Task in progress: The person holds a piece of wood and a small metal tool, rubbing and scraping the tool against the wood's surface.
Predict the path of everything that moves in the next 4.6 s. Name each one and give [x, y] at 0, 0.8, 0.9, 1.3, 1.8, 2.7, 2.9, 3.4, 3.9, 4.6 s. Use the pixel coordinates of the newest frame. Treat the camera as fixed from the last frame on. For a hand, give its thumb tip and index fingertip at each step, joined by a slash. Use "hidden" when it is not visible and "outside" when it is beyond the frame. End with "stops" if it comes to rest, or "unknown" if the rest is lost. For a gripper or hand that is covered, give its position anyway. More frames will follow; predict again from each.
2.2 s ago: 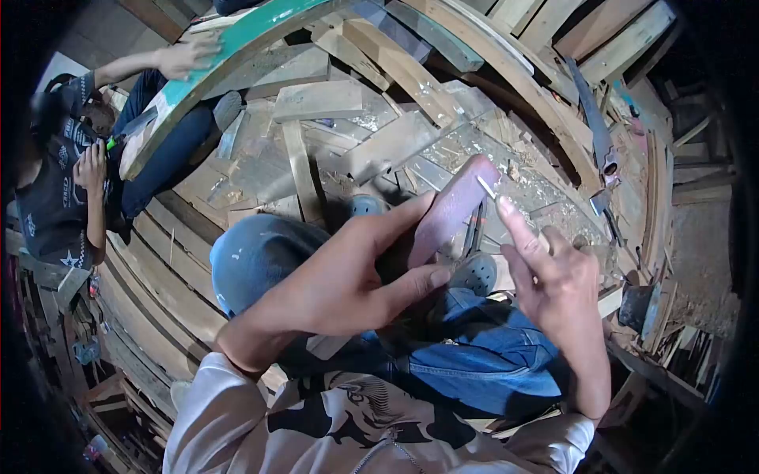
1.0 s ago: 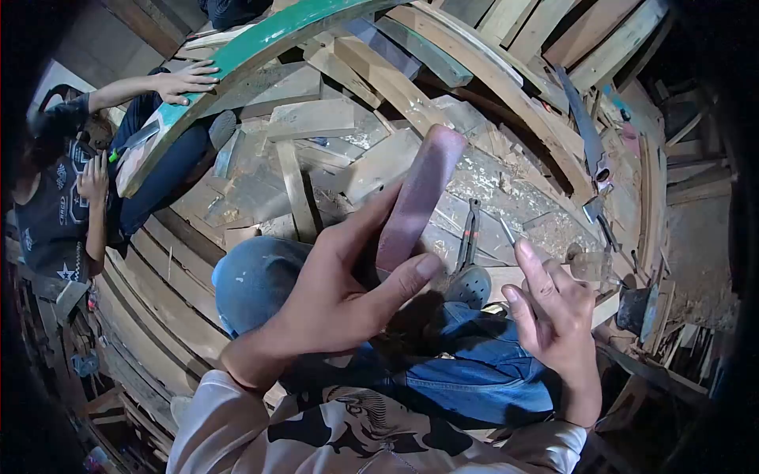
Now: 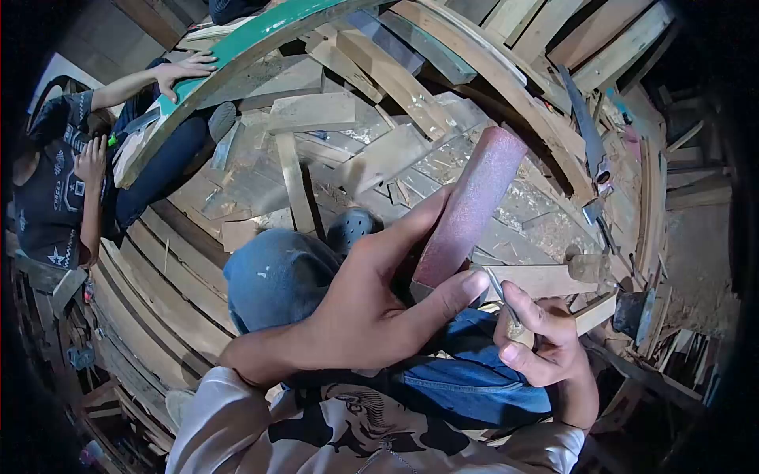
pink sharpening stone block: [471, 207] [472, 213] [472, 213] [471, 211] [472, 215] [476, 223] [476, 222] [477, 223] [484, 226] [485, 249]
left hand: [478, 291]/[463, 192] [475, 294]/[458, 197] [478, 294]/[460, 196] [474, 295]/[459, 193] [474, 303]/[455, 193] [468, 314]/[454, 198] [465, 311]/[454, 196] [466, 310]/[452, 193] [460, 311]/[452, 198] [467, 320]/[469, 212]
right hand: [494, 353]/[493, 288] [482, 338]/[490, 288] [484, 334]/[489, 290] [497, 320]/[480, 297] [502, 307]/[475, 296] [521, 289]/[494, 298] [513, 315]/[528, 277] [491, 321]/[504, 278] [489, 340]/[473, 306] [496, 331]/[479, 291]

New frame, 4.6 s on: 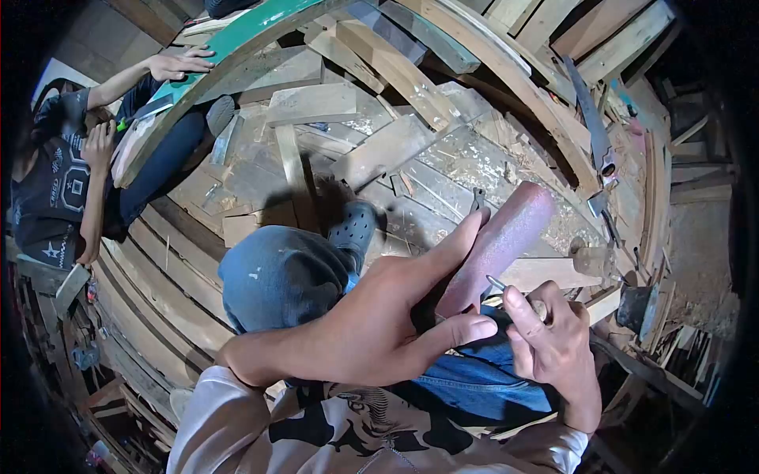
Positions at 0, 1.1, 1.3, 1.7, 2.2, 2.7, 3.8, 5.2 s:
pink sharpening stone block: [496, 249] [484, 245] [484, 244] [483, 245] [476, 246] [474, 235] [483, 237] [480, 241]
small metal chisel with wooden handle: [522, 301] [522, 292] [521, 292] [521, 294] [520, 285] [500, 287] [504, 297] [526, 266]
left hand: [475, 324]/[478, 209] [461, 315]/[463, 213] [460, 312]/[460, 213] [458, 311]/[460, 205] [453, 315]/[456, 220] [453, 311]/[452, 221] [461, 294]/[467, 211] [466, 302]/[460, 221]
right hand: [503, 331]/[488, 292] [523, 317]/[489, 278] [526, 316]/[488, 276] [524, 312]/[485, 279] [517, 297]/[481, 269] [508, 305]/[470, 272] [497, 316]/[477, 273] [512, 295]/[517, 246]

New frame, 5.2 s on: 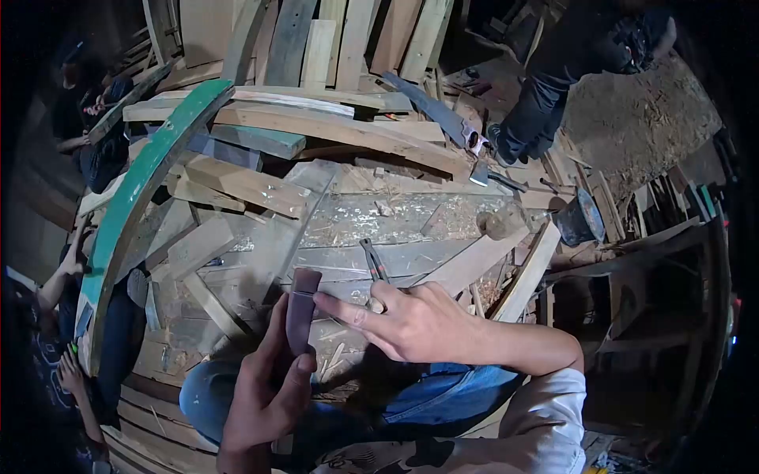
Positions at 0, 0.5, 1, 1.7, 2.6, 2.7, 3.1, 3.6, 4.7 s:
pink sharpening stone block: [300, 310] [296, 318] [288, 325] [278, 321] [247, 308] [257, 319] [276, 350] [259, 309] [258, 322]
small metal chisel with wooden handle: [351, 305] [350, 328] [345, 330] [342, 302] [352, 281] [353, 285] [315, 289] [325, 317] [329, 320]
left hand: [308, 358]/[285, 304] [305, 369]/[283, 311] [298, 359]/[297, 320] [293, 369]/[282, 314] [261, 324]/[242, 274] [273, 339]/[249, 284] [304, 372]/[267, 308] [271, 351]/[243, 292] [268, 371]/[246, 306]
right hand: [366, 328]/[320, 300] [367, 348]/[313, 331] [355, 349]/[305, 331] [349, 316]/[309, 279] [339, 333]/[318, 286] [336, 342]/[313, 300] [327, 336]/[282, 301] [337, 341]/[295, 316] [346, 344]/[282, 320]

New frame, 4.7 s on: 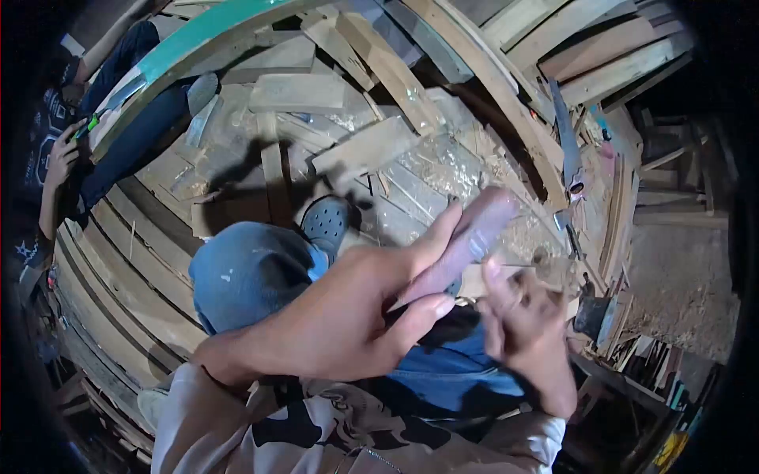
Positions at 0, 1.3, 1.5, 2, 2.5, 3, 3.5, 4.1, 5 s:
pink sharpening stone block: [460, 246] [473, 244] [473, 243] [473, 239] [468, 234] [474, 239] [471, 234] [473, 242] [474, 244]
small metal chisel with wooden handle: [508, 284] [489, 291] [489, 294] [511, 276] [521, 253] [498, 293] [499, 293] [499, 289] [504, 284]
left hand: [434, 308]/[445, 216] [453, 305]/[462, 212] [455, 301]/[460, 208] [449, 307]/[464, 210] [449, 299]/[461, 200] [451, 304]/[463, 214] [448, 298]/[455, 211] [456, 303]/[467, 211] [455, 308]/[468, 213]
right hand: [479, 308]/[478, 259] [481, 309]/[469, 272] [478, 301]/[472, 263] [492, 294]/[485, 248] [492, 295]/[496, 241] [470, 312]/[469, 272] [471, 307]/[470, 269] [479, 306]/[476, 263] [480, 301]/[477, 262]

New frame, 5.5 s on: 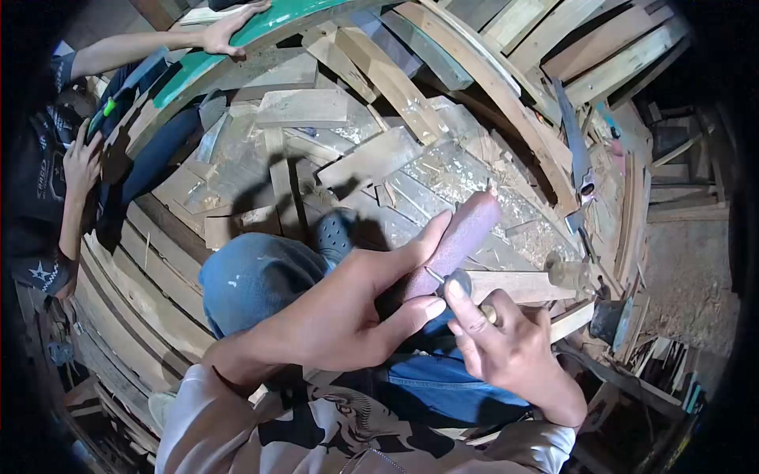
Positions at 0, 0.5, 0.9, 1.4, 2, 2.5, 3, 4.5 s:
pink sharpening stone block: [453, 246] [451, 244] [452, 245] [453, 248] [452, 245] [455, 254] [459, 250] [468, 252]
small metal chisel with wooden handle: [472, 302] [485, 301] [485, 304] [477, 312] [503, 278] [487, 294] [512, 269] [512, 280]
left hand: [435, 307]/[440, 218] [429, 315]/[445, 228] [434, 312]/[445, 223] [432, 311]/[441, 228] [429, 312]/[435, 229] [429, 321]/[446, 231] [438, 318]/[445, 231] [463, 296]/[453, 270]
right hand: [471, 318]/[456, 279] [468, 323]/[455, 278] [467, 322]/[452, 282] [459, 328]/[449, 287] [477, 298]/[475, 248] [465, 314]/[455, 275] [490, 288]/[489, 242] [482, 295]/[539, 224]

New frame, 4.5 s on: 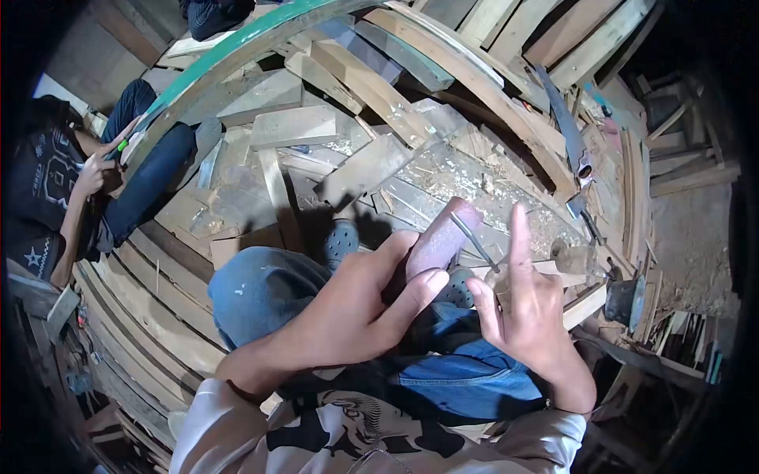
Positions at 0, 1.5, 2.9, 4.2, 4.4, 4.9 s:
small metal chisel with wooden handle: [492, 264] [493, 267] [488, 265] [480, 254] [489, 244] [461, 287]
left hand: [440, 284]/[430, 261] [445, 295]/[438, 253] [438, 292]/[431, 224] [429, 300]/[426, 223] [422, 306]/[418, 235] [421, 308]/[420, 239]
right hand: [467, 283]/[510, 204] [487, 281]/[504, 207] [467, 296]/[459, 247] [477, 280]/[447, 235] [486, 273]/[459, 227] [463, 295]/[434, 257]

